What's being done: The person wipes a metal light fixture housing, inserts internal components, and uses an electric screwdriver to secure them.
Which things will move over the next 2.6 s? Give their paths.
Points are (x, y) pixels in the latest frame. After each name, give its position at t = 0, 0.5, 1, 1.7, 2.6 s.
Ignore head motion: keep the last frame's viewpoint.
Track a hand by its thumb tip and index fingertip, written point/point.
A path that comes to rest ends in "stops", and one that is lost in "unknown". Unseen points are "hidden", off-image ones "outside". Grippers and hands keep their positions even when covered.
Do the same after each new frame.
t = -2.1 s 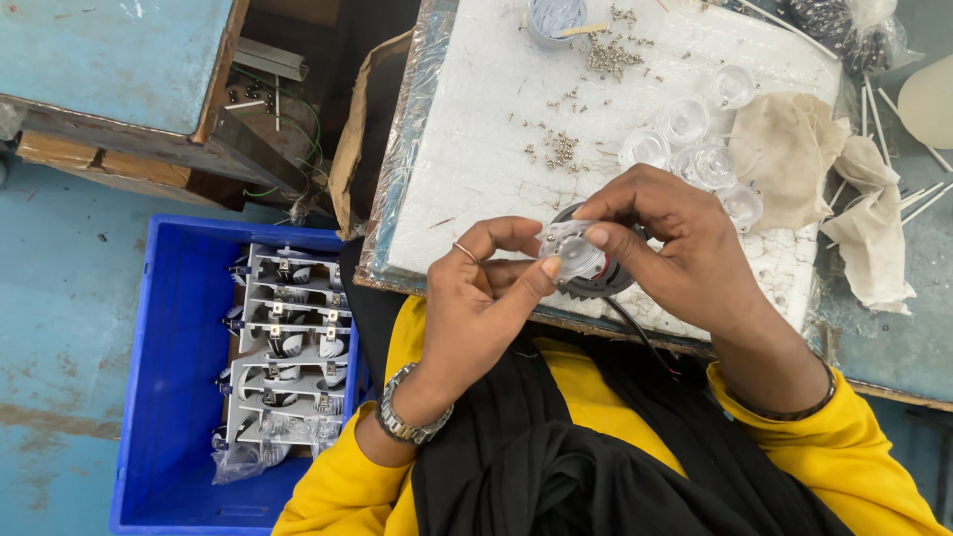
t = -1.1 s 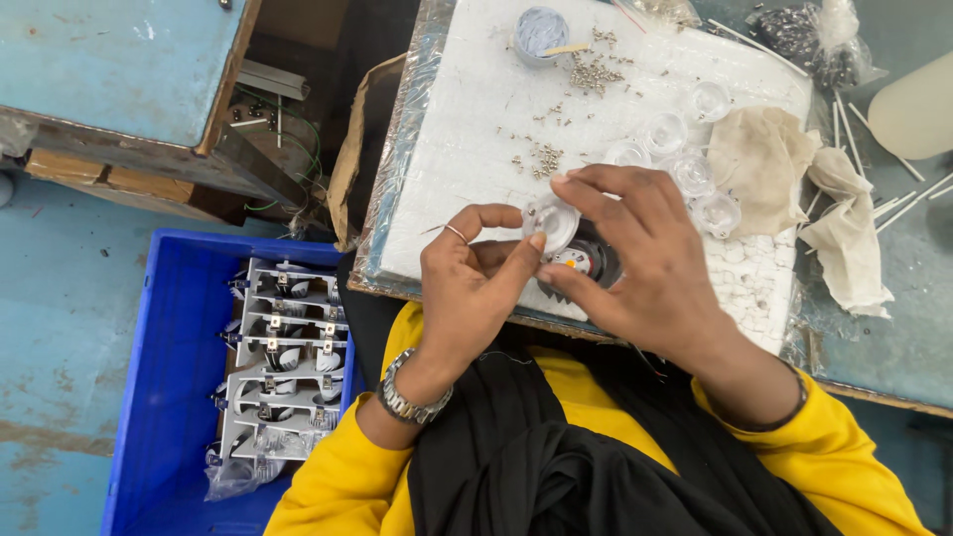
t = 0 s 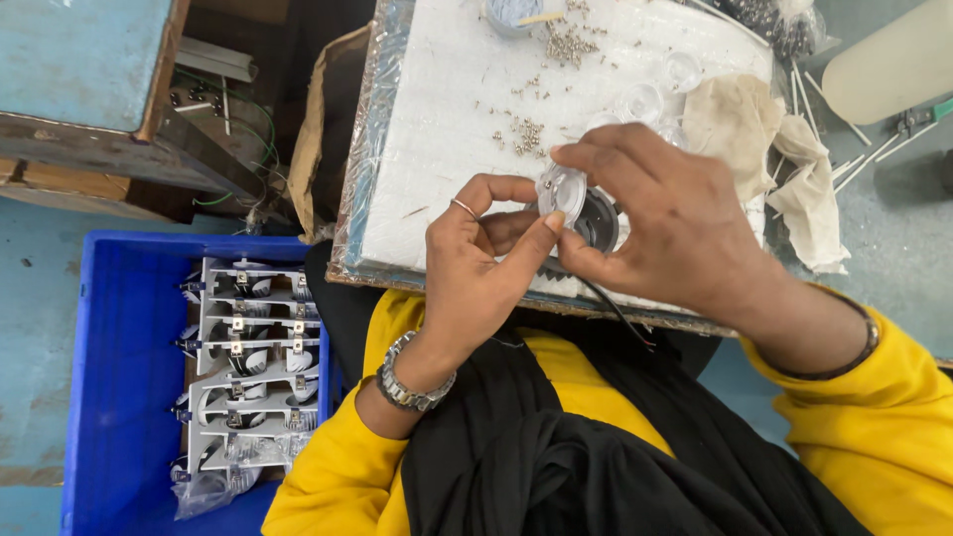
clear plastic lens: (561, 195) (648, 208) (627, 245) (587, 243) hidden
left hand: (553, 223)/(541, 201) (583, 295)/(575, 167) (607, 282)/(582, 201) (603, 286)/(582, 210) (604, 294)/(588, 223)
right hand: (562, 225)/(565, 156) (646, 243)/(652, 173) (635, 272)/(632, 219) (624, 268)/(599, 228) (625, 268)/(617, 255)

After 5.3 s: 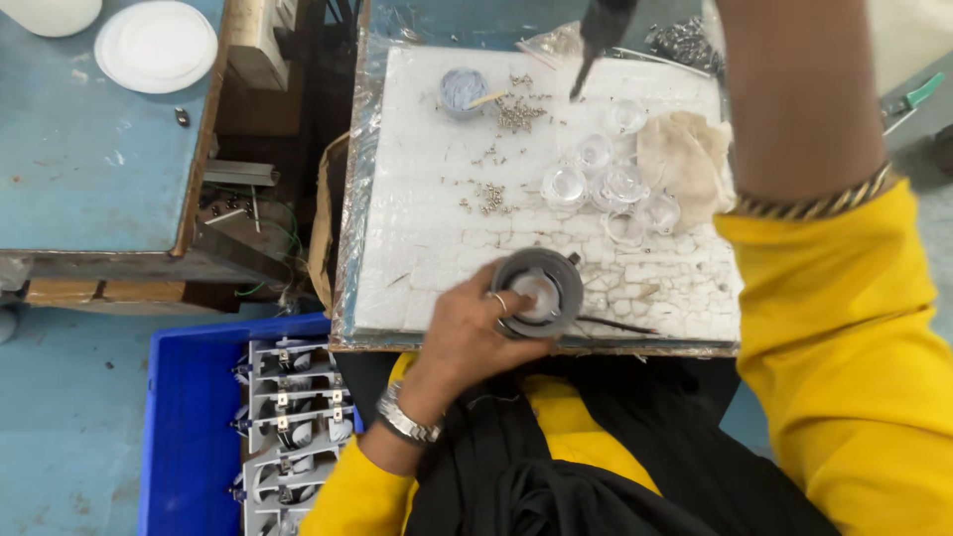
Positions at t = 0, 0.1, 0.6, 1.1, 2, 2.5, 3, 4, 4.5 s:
dark gray round light fixture housing: (536, 293) (526, 282) (523, 276) (523, 274) (524, 274) (526, 276) (529, 276) (535, 269) (543, 271)
clear plastic lens: (533, 296) (520, 285) (517, 280) (515, 278) (517, 277) (518, 280) (520, 280) (522, 270) (528, 272)
green electric screwdriver: (603, 22) (622, 53) (682, 138) (654, 144) (638, 143) (632, 145) (627, 145) (694, 241) (682, 241)
left hand: (547, 339)/(529, 298) (529, 329)/(518, 290) (520, 323)/(516, 282) (520, 325)/(515, 281) (518, 326)/(516, 282) (518, 327)/(517, 285) (516, 328)/(518, 286) (546, 307)/(521, 222) (562, 313)/(524, 224)
right hand: outside outside (870, 164)/(661, 92) (815, 169)/(626, 99) (810, 148)/(601, 119) (786, 170)/(589, 128) (746, 186)/(585, 132) (808, 244)/(767, 227) (848, 280)/(719, 208)

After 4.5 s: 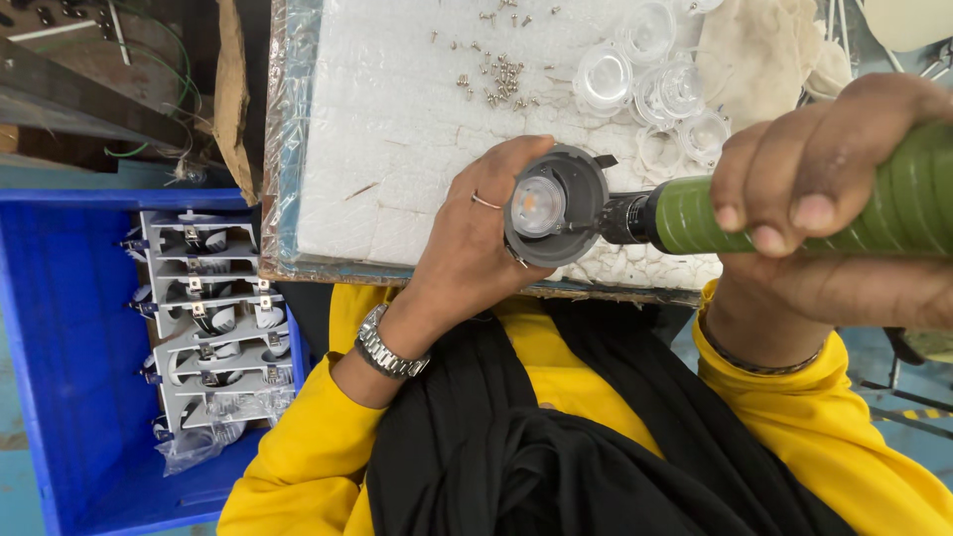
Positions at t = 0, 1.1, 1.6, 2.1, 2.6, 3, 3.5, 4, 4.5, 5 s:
dark gray round light fixture housing: (555, 207) (551, 202) (529, 193) (527, 193) (536, 200) (532, 202) (529, 200) (551, 218) (549, 205) (721, 234)
clear plastic lens: (536, 205) (531, 202) (517, 196) (517, 198) (523, 201) (522, 206) (518, 203) (538, 207) (538, 198) (707, 252)
green electric screwdriver: (782, 208) (793, 248) (766, 70) (744, 75) (743, 48) (743, 62) (756, 41) (907, 3) outside hidden
left hand: (566, 258)/(544, 141) (562, 243)/(543, 141) (524, 250)/(538, 128) (526, 253)/(537, 118) (530, 250)/(531, 176) (529, 256)/(535, 156) (530, 249)/(536, 134) (554, 267)/(574, 158) (548, 260)/(564, 142) (735, 324)/(728, 121)
right hand: outside/(871, 174) outside/(868, 226) outside/(723, 42) outside/(687, 53) outside/(579, 84) (912, 125)/(580, 72) (940, 146)/(615, 49) outside (952, 79)/outside (910, 333)/outside

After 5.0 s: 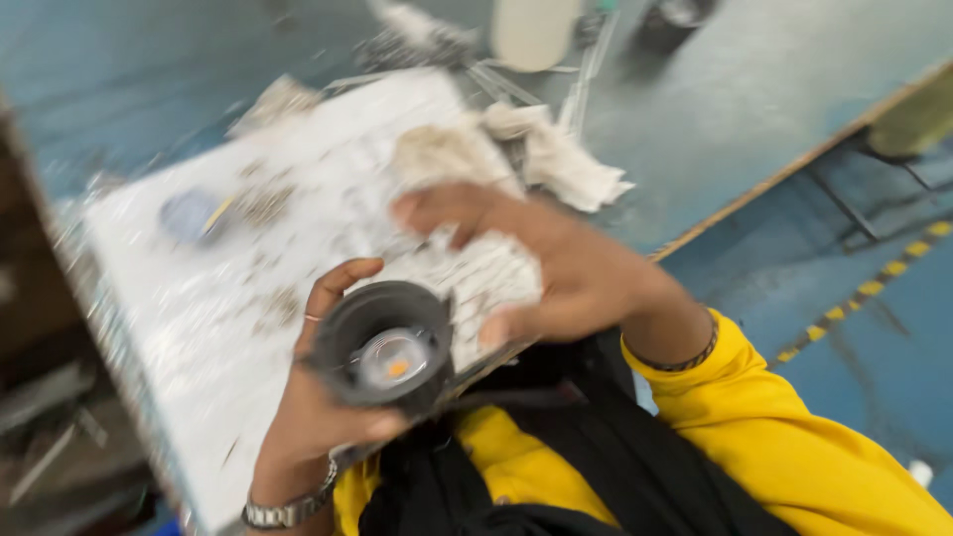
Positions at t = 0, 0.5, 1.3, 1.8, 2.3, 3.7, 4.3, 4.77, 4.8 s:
dark gray round light fixture housing: (383, 348) (641, 199) outside outside outside hidden hidden hidden hidden
left hand: (401, 412)/(371, 262) (505, 225)/(504, 192) (505, 270)/(538, 263) (510, 289)/(540, 266) (535, 303)/(555, 264) (291, 191)/(358, 185) (308, 197)/(372, 190) (357, 222)/(377, 199) (359, 225)/(377, 202)
right hand: (481, 343)/(424, 233) (615, 232)/(639, 131) (682, 12)/outside outside outside (432, 166)/(425, 180) (430, 180)/(418, 187) (429, 185)/(414, 196) (428, 185)/(413, 196)

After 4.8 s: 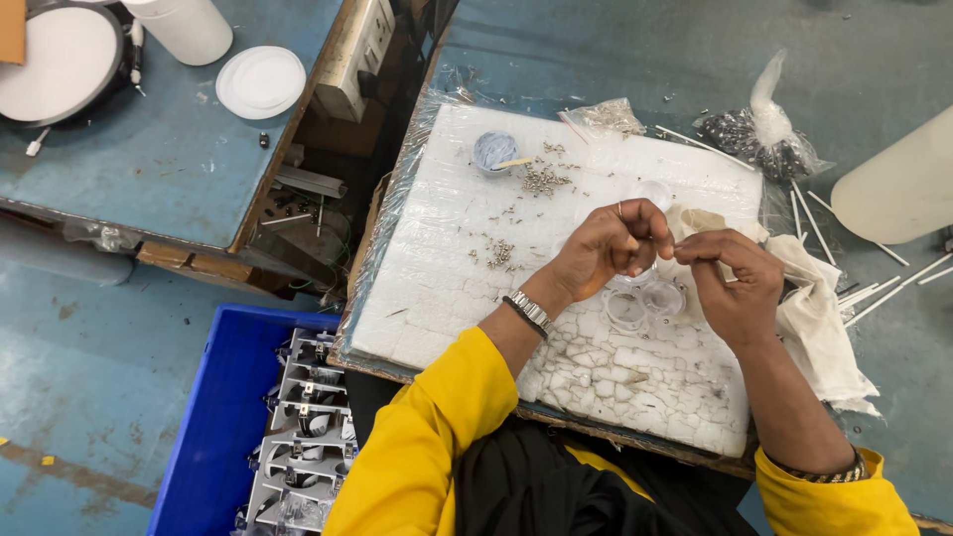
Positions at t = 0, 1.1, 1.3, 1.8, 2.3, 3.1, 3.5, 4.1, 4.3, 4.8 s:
left hand: (628, 240)/(656, 235) (657, 237)/(637, 258) (668, 249)/(638, 267) (661, 235)/(629, 254) (666, 237)/(625, 257) (661, 233)/(623, 250) (655, 228)/(615, 245) (658, 235)/(635, 253) stops
right hand: (699, 255)/(682, 252) (692, 257)/(678, 256) (689, 257)/(679, 256) (675, 257)/(701, 284) (686, 253)/(708, 280) (687, 253)/(716, 284) (674, 267)/(714, 293) (678, 263)/(709, 297) stops

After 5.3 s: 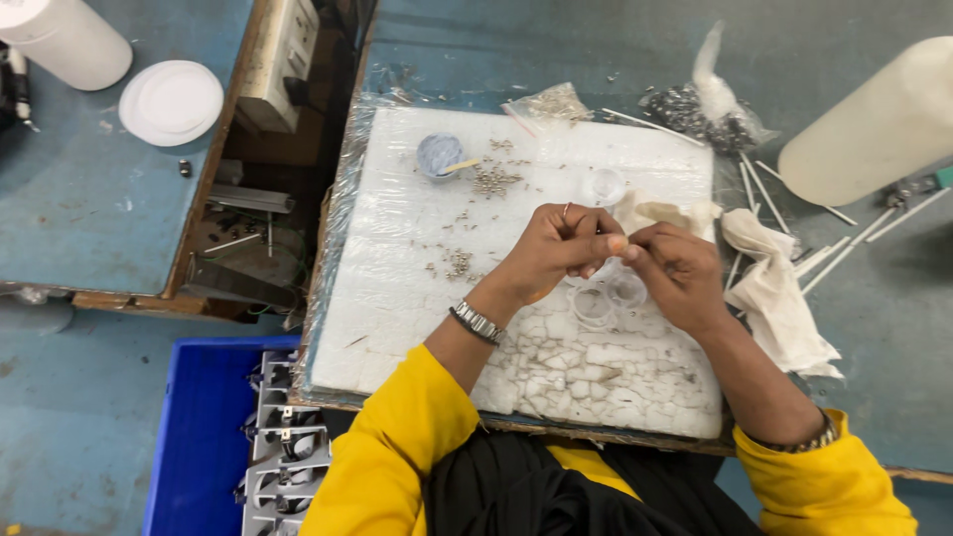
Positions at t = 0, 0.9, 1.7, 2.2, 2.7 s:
left hand: (616, 241)/(573, 256) (738, 446)/(771, 466) (749, 457)/(785, 478) (738, 456)/(773, 477) (745, 461)/(784, 485)
right hand: (627, 249)/(651, 275) (634, 256)/(668, 276) (631, 258)/(672, 276) (631, 261)/(663, 278) (631, 262)/(676, 279)

